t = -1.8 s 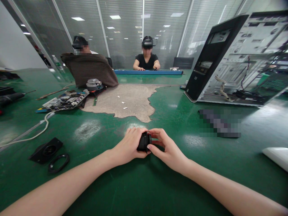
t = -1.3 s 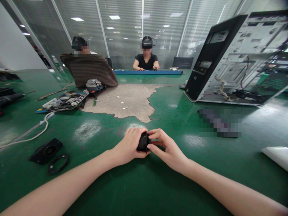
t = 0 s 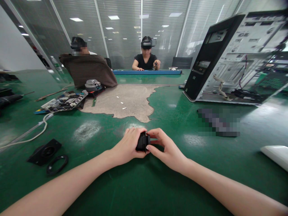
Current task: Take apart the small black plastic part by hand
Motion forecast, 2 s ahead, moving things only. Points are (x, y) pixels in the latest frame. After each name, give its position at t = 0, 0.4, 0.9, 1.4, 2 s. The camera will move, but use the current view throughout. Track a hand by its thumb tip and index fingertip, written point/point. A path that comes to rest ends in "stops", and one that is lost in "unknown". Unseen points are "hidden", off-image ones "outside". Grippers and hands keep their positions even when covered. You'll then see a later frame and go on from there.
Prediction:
right hand: (155, 147)/(152, 136) (155, 148)/(153, 142) stops

